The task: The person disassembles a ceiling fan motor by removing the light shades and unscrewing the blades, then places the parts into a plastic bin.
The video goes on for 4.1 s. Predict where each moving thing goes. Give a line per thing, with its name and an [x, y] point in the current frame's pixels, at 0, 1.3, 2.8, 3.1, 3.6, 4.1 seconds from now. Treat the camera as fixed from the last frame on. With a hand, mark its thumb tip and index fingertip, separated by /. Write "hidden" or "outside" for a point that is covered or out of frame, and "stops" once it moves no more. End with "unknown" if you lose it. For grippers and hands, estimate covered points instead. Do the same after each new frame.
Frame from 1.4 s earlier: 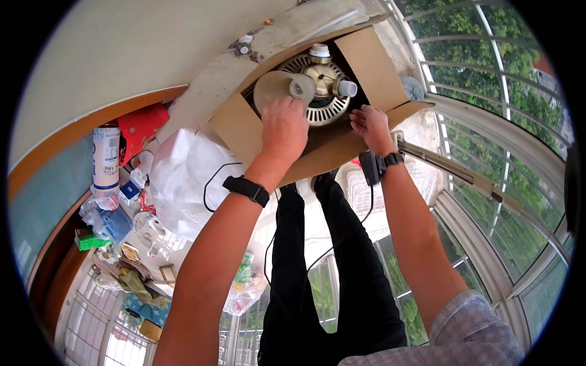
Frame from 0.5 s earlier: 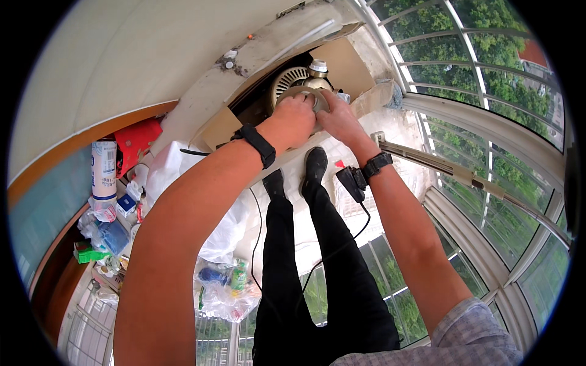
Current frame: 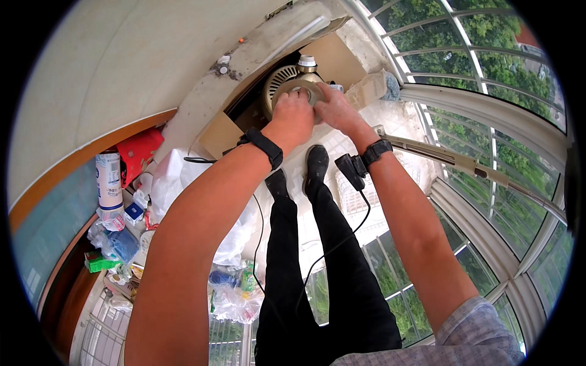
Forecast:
brass ceiling fan motor: [289, 85] [289, 79] [301, 68] stops
frosted glass light shade: [299, 94] [292, 92] [303, 78] [301, 73] [304, 76] [306, 77]
left hand: [306, 118]/[303, 112] [294, 116]/[293, 108] [312, 101]/[311, 94] [311, 99]/[308, 91] [316, 101]/[311, 93] [317, 103]/[312, 92]
right hand: [318, 104]/[312, 87] [310, 99]/[304, 82] [324, 84]/[317, 67] [322, 81]/[317, 66] [324, 84]/[319, 68] [328, 86]/[321, 70]

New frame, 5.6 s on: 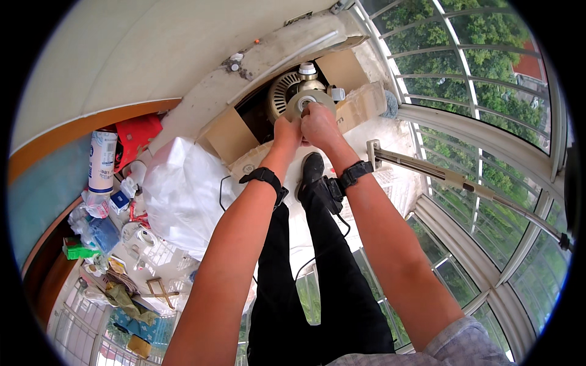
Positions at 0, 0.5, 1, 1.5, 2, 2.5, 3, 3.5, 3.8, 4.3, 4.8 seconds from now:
brass ceiling fan motor: [297, 92] [294, 95] [299, 92] [295, 93] [302, 93] [301, 90] [303, 91] [310, 88] [302, 90] [287, 112] [285, 112]
frosted glass light shade: [309, 104] [314, 105] [320, 107] [317, 109] [325, 108] [332, 96] [336, 97] [342, 99] [309, 109] [293, 147] [308, 148]
left hand: [301, 116]/[304, 115] [307, 117]/[310, 114] [312, 118]/[312, 114] [309, 119]/[310, 117] [319, 118]/[320, 119] [329, 107]/[325, 108] [336, 111]/[329, 108] [327, 104]/[333, 108] [289, 85]/[311, 95] [276, 131]/[296, 139] [285, 135]/[303, 138]
right hand: [308, 117]/[306, 114] [309, 115]/[305, 110] [313, 117]/[308, 110] [310, 117]/[307, 107] [316, 113]/[323, 108] [322, 101]/[325, 98] [328, 99]/[329, 91] [333, 97]/[335, 90] [299, 119]/[298, 111] [293, 142]/[295, 140] [309, 142]/[305, 140]

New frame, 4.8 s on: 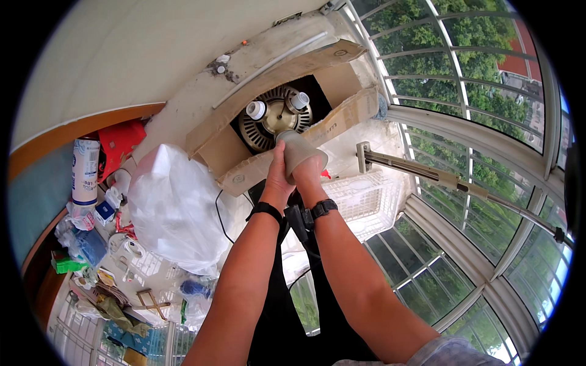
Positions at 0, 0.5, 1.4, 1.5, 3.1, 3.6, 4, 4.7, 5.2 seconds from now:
brass ceiling fan motor: [277, 117] [281, 115] [285, 110] [287, 108] [281, 108] [287, 107] [289, 108] [285, 110] [277, 111]
frosted glass light shade: [301, 154] [310, 147] [322, 137] [325, 135] [323, 128] [320, 135] [322, 136] [315, 139] [307, 140]
left hand: [278, 141]/[296, 144] [286, 136]/[305, 139] [299, 126]/[314, 127] [301, 124]/[317, 125] [296, 123]/[315, 121] [293, 129]/[313, 130] [296, 130]/[315, 130] [291, 131]/[312, 132] [284, 131]/[304, 131]
right hand: [302, 148]/[297, 145] [307, 142]/[303, 139] [320, 130]/[317, 126] [323, 129]/[321, 125] [316, 128]/[321, 123] [306, 132]/[310, 130] [306, 136]/[310, 133] [302, 139]/[306, 135] [293, 141]/[297, 139]

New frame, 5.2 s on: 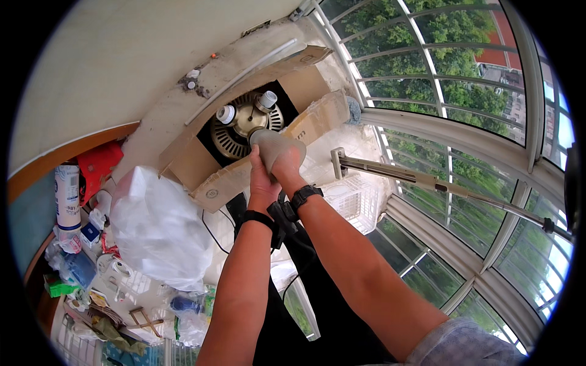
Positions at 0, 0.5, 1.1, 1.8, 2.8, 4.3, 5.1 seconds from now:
frosted glass light shade: [277, 151] [282, 149] [282, 150] [291, 148] [284, 145] [284, 154] [278, 157]
left hand: [253, 144]/[275, 142] [255, 143]/[277, 140] [253, 141]/[275, 140] [265, 137]/[284, 137] [255, 139]/[277, 133] [256, 129]/[271, 132] [254, 131]/[266, 134]
right hand: [264, 152]/[268, 150] [267, 147]/[272, 148] [266, 158]/[268, 151] [276, 161]/[272, 144] [268, 142]/[272, 140] [276, 159]/[272, 148] [281, 160]/[275, 157]

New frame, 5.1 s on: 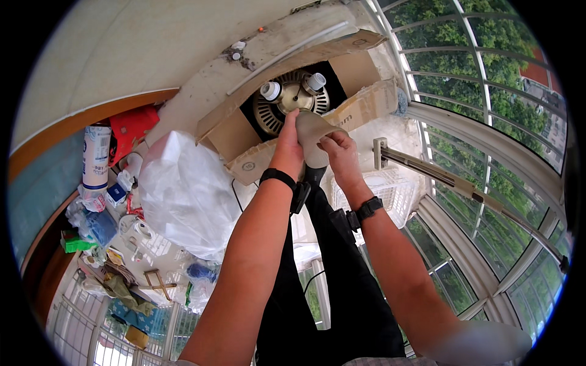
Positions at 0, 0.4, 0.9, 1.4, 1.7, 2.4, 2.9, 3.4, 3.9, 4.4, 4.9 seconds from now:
brass ceiling fan motor: [290, 101] [290, 103] [285, 98] [281, 102] [280, 102] [275, 105] [289, 107] [255, 154] [220, 252] [237, 278] [294, 302]
frosted glass light shade: [318, 137] [313, 142] [347, 160] [342, 83] [328, 75] [311, 74] hidden hidden hidden hidden hidden
left hand: [296, 108]/[308, 113] [293, 108]/[310, 116] [277, 108]/[291, 117] [272, 113]/[280, 118] [272, 111]/[279, 119] [272, 116]/[277, 122] [272, 126]/[284, 132] [190, 246]/[238, 250] [171, 336]/[216, 336] [178, 295]/[213, 299] [214, 315]/[247, 328]
right hand: [322, 140]/[315, 137] [334, 149]/[336, 133] [364, 169]/[357, 155] [357, 95]/[349, 93] [341, 86]/[334, 87] [317, 90]/[326, 88] [343, 95]/[340, 98] [333, 154]/[317, 157] [304, 205]/[290, 182] [359, 292]/[364, 256] [400, 312]/[414, 282]

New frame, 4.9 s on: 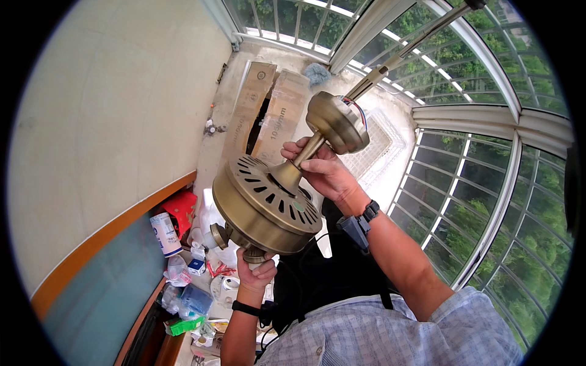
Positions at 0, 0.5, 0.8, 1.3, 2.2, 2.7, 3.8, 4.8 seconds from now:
brass ceiling fan motor: [267, 203] [339, 192] [377, 193] [388, 165] [355, 160] [356, 158] stops
left hand: [244, 245]/[265, 245] [294, 223]/[316, 232] [338, 203]/[350, 217] [332, 206]/[332, 212] [339, 195]/[343, 198] [341, 193]/[345, 197] [312, 183]/[314, 186] [230, 200]/[213, 193]
right hand: [305, 164]/[300, 144] [377, 165]/[367, 166] [405, 181]/[399, 182] [414, 153]/[411, 155] [371, 136]/[370, 138] [368, 138]/[367, 140] [379, 153]/[380, 158] [366, 183]/[366, 185]

